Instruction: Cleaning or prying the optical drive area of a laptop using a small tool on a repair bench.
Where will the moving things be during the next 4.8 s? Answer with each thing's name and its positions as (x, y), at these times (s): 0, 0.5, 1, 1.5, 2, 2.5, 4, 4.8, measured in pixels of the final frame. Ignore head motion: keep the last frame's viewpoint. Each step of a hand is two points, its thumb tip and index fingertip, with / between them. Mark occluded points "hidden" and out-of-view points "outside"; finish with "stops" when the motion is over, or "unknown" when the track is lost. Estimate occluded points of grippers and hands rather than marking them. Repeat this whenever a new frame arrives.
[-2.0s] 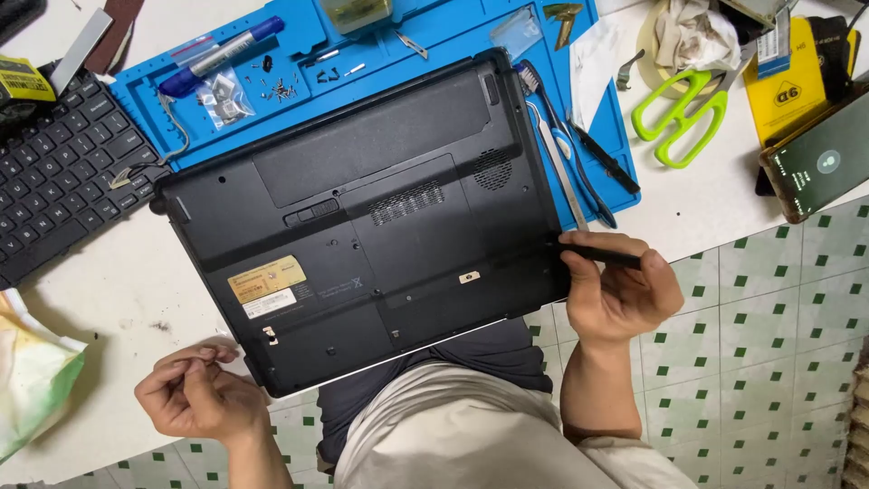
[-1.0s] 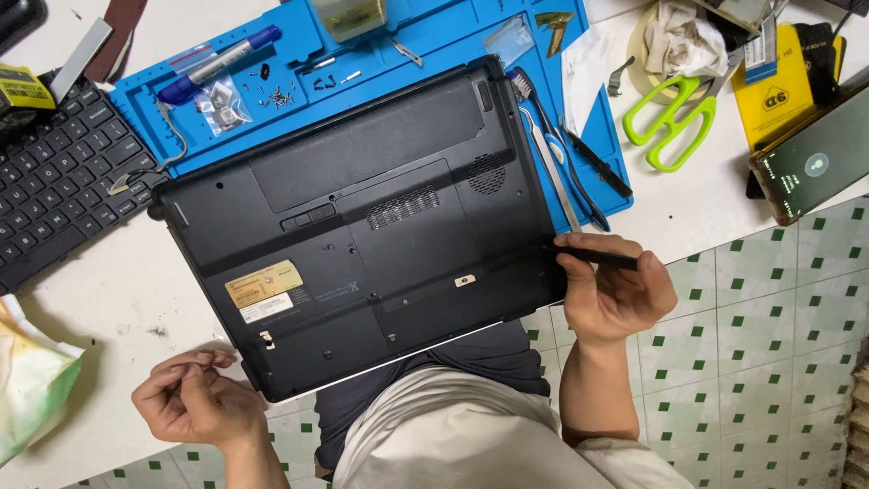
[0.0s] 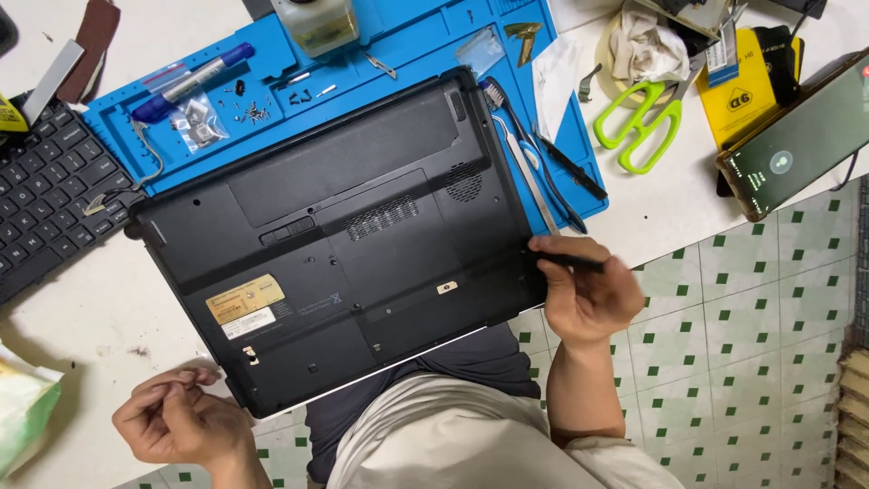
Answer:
black precision screwdriver: (569, 261) (553, 268) (553, 268) (551, 273) (549, 266) (553, 274) (596, 261) (590, 260)
left hand: (175, 383)/(167, 397) (179, 386)/(166, 397) (179, 386)/(167, 399) (180, 388)/(168, 399) (181, 389)/(169, 400) (181, 389)/(169, 400) (176, 403)/(173, 409) (486, 252)/(485, 256)
right hand: (552, 259)/(619, 265) (525, 260)/(593, 278) (534, 260)/(595, 277) (551, 262)/(585, 281) (524, 264)/(599, 277) (549, 265)/(599, 284) (577, 254)/(663, 262) (566, 258)/(668, 257)

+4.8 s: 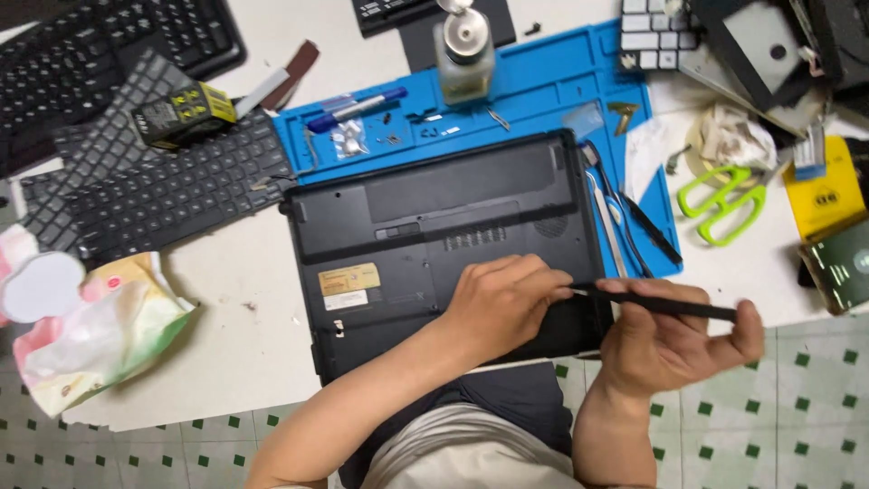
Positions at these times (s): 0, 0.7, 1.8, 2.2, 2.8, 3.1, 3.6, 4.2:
black precision screwdriver: (661, 304) (729, 275) (618, 306) (361, 362) (342, 350) (409, 324) (297, 337) (281, 351)
left hand: (565, 282)/(564, 284) (413, 125)/(414, 126) (222, 312)/(223, 308) (257, 358)/(263, 367) (268, 349)/(274, 352) (280, 345)/(280, 346) (287, 341)/(280, 338) (263, 346)/(242, 339)
right hand: (637, 300)/(737, 311) (705, 256)/(801, 282) (614, 300)/(630, 305) (365, 354)/(377, 360) (349, 339)/(348, 356) (409, 319)/(431, 323) (309, 343)/(296, 331) (290, 352)/(263, 347)

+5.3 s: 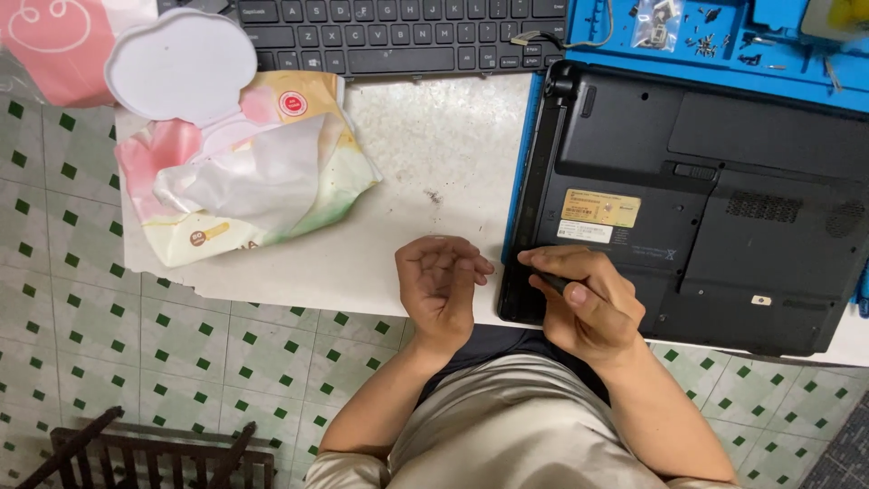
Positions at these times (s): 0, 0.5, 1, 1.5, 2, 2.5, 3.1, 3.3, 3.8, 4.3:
left hand: (463, 259)/(444, 245) (462, 259)/(449, 249) (464, 261)/(455, 254) (465, 261)/(460, 259) (467, 261)/(464, 260) stops
right hand: (535, 277)/(562, 280) (529, 274)/(554, 281) (537, 272)/(579, 280) (539, 273)/(570, 275) (540, 264)/(579, 269) (528, 277)/(568, 282) (529, 275)/(570, 278) (536, 274)/(567, 278) (530, 275)/(583, 274) (535, 272)/(563, 283)

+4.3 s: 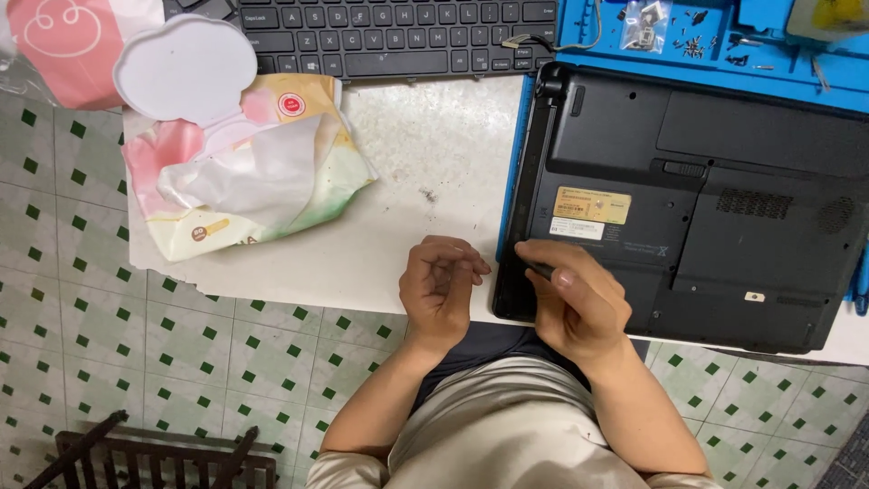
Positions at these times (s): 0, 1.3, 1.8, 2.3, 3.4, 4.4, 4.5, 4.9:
right hand: (525, 267)/(549, 275) (530, 265)/(562, 275) (521, 262)/(566, 261) (532, 269)/(571, 269) (530, 265)/(577, 266) (525, 270)/(568, 270) stops

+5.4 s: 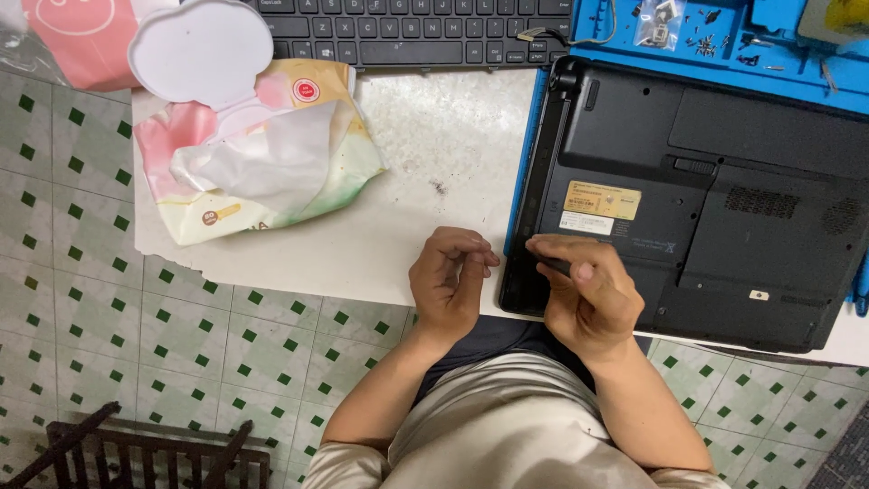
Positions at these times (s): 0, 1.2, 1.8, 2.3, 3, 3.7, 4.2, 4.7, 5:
black precision screwdriver: (555, 265) (554, 260) (611, 259) (580, 260) (563, 257) (573, 253) (568, 257) (550, 259) (555, 253)
right hand: (542, 266)/(570, 266) (546, 258)/(571, 262) (586, 259)/(670, 252) (560, 261)/(623, 256) (542, 257)/(592, 253) (549, 252)/(614, 236) (543, 259)/(603, 246) (539, 261)/(566, 258) (541, 258)/(576, 246)

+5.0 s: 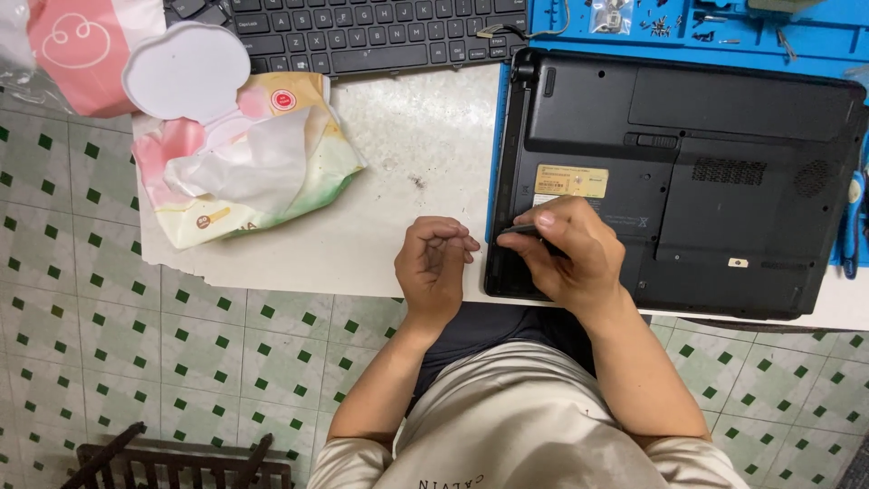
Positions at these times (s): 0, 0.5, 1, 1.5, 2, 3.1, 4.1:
black precision screwdriver: (520, 228) (525, 224) (516, 224) (524, 226) (521, 230) (523, 229) (820, 284)
left hand: (454, 235)/(454, 237) (454, 235)/(454, 237) (454, 235)/(454, 237) (454, 235)/(454, 236) (454, 235)/(454, 236) (454, 234)/(454, 236) (528, 249)/(512, 219)
right hand: (511, 236)/(535, 218) (511, 232)/(544, 207) (501, 234)/(522, 209) (510, 234)/(538, 214) (517, 233)/(534, 220) (512, 235)/(536, 215) (813, 278)/outside

